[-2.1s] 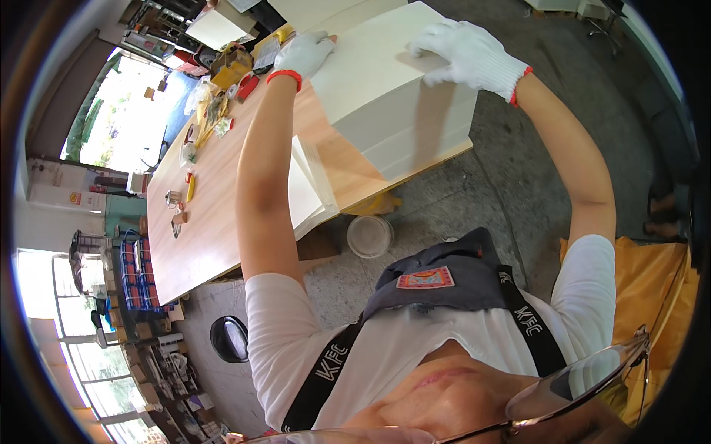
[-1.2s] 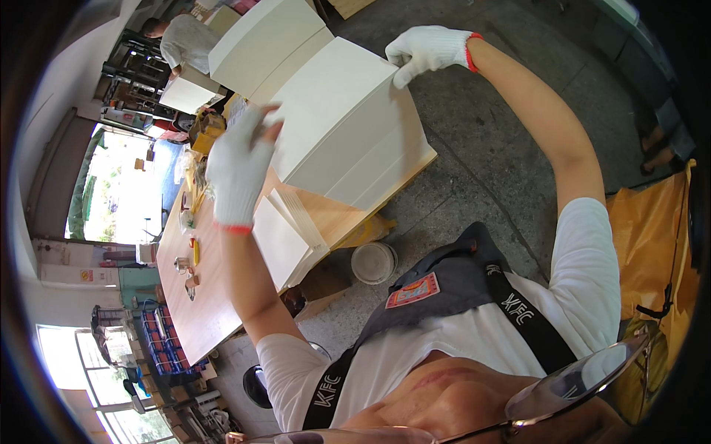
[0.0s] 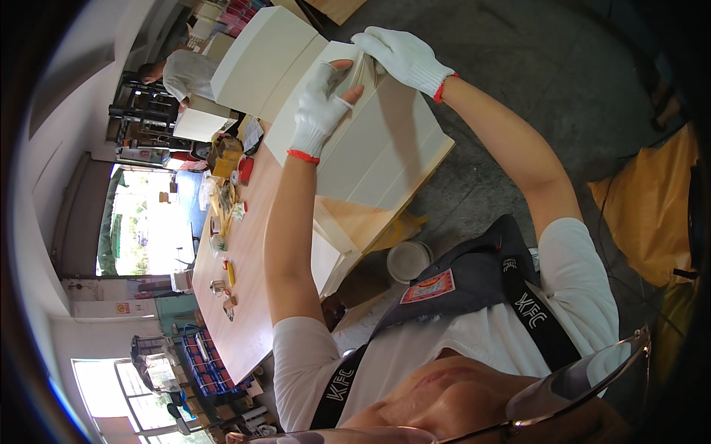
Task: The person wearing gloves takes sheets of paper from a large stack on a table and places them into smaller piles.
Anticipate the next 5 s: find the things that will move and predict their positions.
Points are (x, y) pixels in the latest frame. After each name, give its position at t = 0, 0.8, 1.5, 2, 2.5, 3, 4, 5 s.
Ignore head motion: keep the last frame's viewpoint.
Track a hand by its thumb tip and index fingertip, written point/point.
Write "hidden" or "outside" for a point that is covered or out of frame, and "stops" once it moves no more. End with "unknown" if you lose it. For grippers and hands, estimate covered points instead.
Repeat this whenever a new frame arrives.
left hand: (359, 89)/(349, 64) (352, 83)/(348, 65) (349, 82)/(349, 67) (361, 90)/(356, 61) (356, 75)/(351, 54) (357, 77)/(353, 60) (364, 81)/(359, 66) (369, 84)/(361, 68)
right hand: (360, 40)/(370, 51) (363, 43)/(369, 48) (361, 45)/(372, 51) (372, 35)/(385, 44) (379, 66)/(404, 59) (362, 45)/(371, 53) (368, 46)/(374, 51) (373, 46)/(384, 53)

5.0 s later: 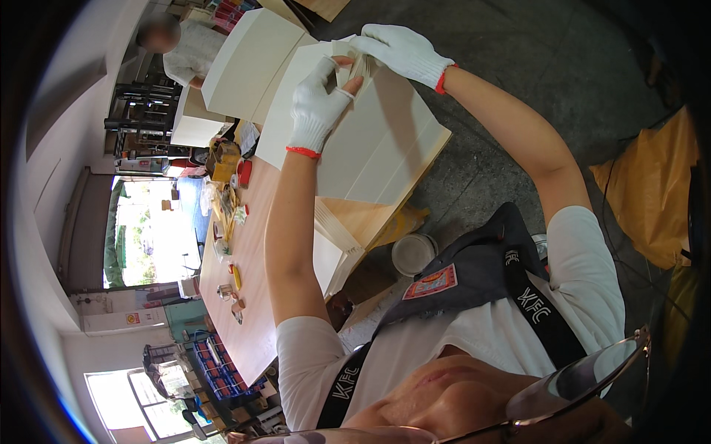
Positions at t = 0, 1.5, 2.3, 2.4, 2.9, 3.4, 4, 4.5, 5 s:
batch of white paper sheets: (307, 99) (331, 182) (308, 248) stops
batch of white paper sheets: hidden hidden (329, 104) (329, 104) (329, 104) (329, 104) (312, 105) stops
left hand: (357, 80)/(348, 65) (309, 245)/(314, 219) (325, 265)/(325, 262) (325, 264)/(325, 261) (322, 273)/(326, 264) (312, 160)/(302, 136) (345, 89)/(345, 79) (352, 88)/(345, 69) (339, 83)/(337, 61)
right hand: (358, 41)/(371, 48) (374, 89)/(369, 97) (385, 179)/(370, 183) (386, 179)/(372, 185) (389, 176)/(378, 182) (400, 40)/(394, 44) (348, 57)/(372, 45) (346, 42)/(360, 50) (351, 46)/(354, 45)

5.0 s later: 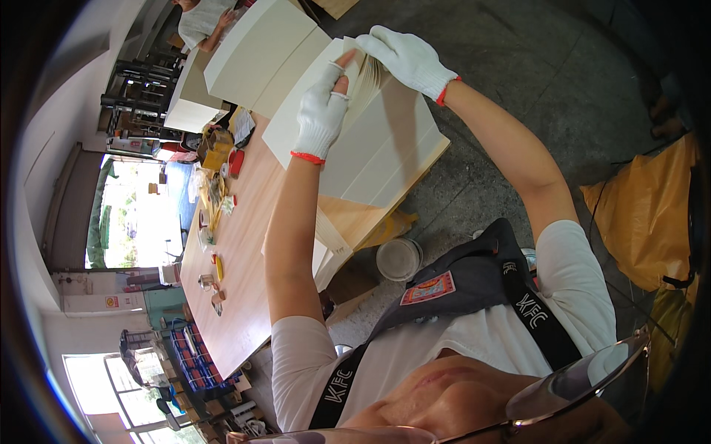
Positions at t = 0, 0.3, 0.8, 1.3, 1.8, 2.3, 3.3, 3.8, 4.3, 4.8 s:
left hand: (351, 80)/(351, 57) (363, 87)/(358, 67) (364, 89)/(360, 70) (352, 78)/(358, 57) (363, 88)/(362, 71) (366, 88)/(362, 69) (368, 72)/(357, 47) (359, 71)/(353, 45) (368, 73)/(364, 69) (361, 73)/(360, 55)
right hand: (367, 44)/(369, 44) (368, 44)/(368, 44) (373, 47)/(367, 41) (389, 61)/(405, 53) (370, 43)/(383, 53) (373, 42)/(389, 54) (375, 46)/(392, 53) (386, 63)/(406, 58) (377, 42)/(381, 48) (377, 47)/(382, 51)

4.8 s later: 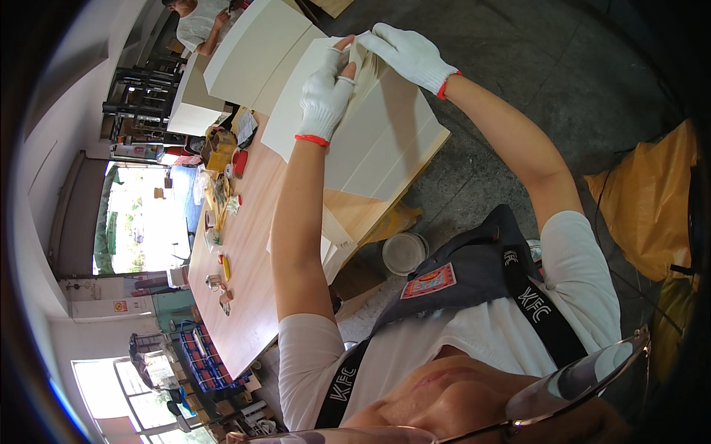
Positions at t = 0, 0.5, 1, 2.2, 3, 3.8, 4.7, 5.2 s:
batch of white paper sheets: (313, 93) (315, 92) (314, 93) (316, 91) (310, 99) (341, 173) (297, 240) (296, 236)
left hand: (355, 67)/(354, 50) (369, 75)/(361, 59) (367, 74)/(365, 56) (370, 80)/(352, 41) (366, 79)/(353, 50) (335, 230)/(330, 210) (312, 253)/(312, 250) (306, 254)/(293, 238)
right hand: (370, 41)/(376, 45) (371, 40)/(378, 45) (368, 33)/(376, 47) (383, 49)/(395, 61) (368, 53)/(365, 67) (423, 80)/(405, 87) (405, 136)/(392, 141) (427, 83)/(412, 92)

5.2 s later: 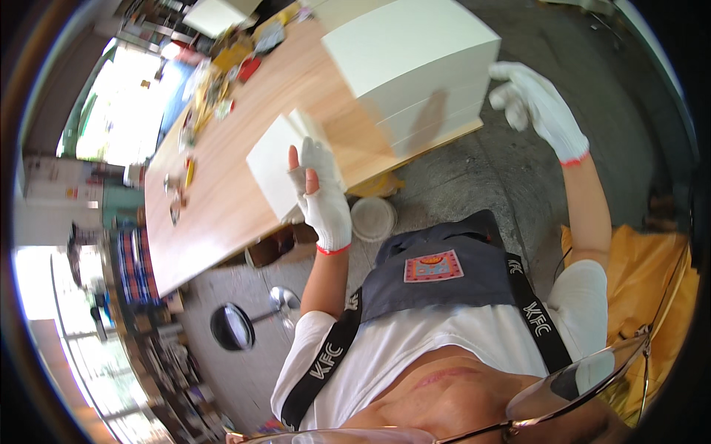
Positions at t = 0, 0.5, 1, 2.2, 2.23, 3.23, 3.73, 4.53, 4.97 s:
batch of white paper sheets: (405, 40) (405, 40) (401, 25) (402, 25) (402, 25) (405, 26) (404, 27) stops
left hand: (309, 174)/(300, 152) (434, 30)/(435, 24) (442, 30)/(447, 15) (446, 29)/(452, 12) (445, 31)/(451, 14) (444, 27)/(456, 19) (448, 41)/(447, 25) (443, 38)/(456, 16) (447, 33)/(450, 17)
right hand: (517, 70)/(494, 70) (469, 30)/(489, 37) (466, 2)/(468, 18) (470, 8)/(469, 15) (470, 8)/(470, 15) (477, 33)/(490, 35) (475, 11)/(473, 29) (469, 38)/(488, 44) (465, 15)/(474, 24)

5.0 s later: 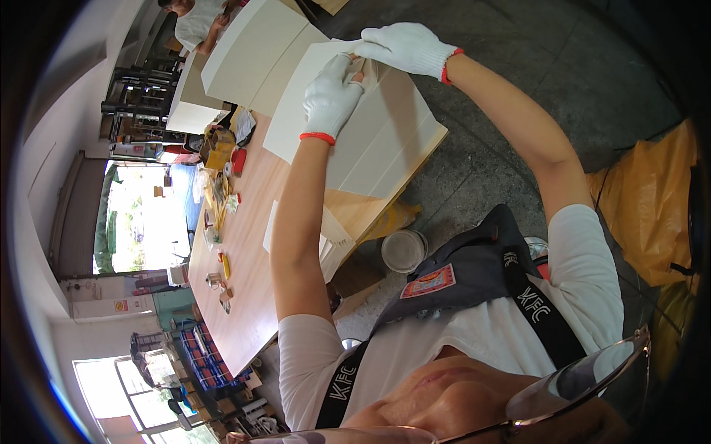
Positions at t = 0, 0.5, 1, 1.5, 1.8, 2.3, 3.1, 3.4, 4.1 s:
right hand: (361, 51)/(379, 50) (368, 43)/(379, 52) (368, 46)/(379, 51) (384, 64)/(398, 59) (367, 46)/(378, 52) (369, 44)/(384, 55) (379, 59)/(390, 50) (382, 51)/(391, 58) (361, 49)/(361, 68)

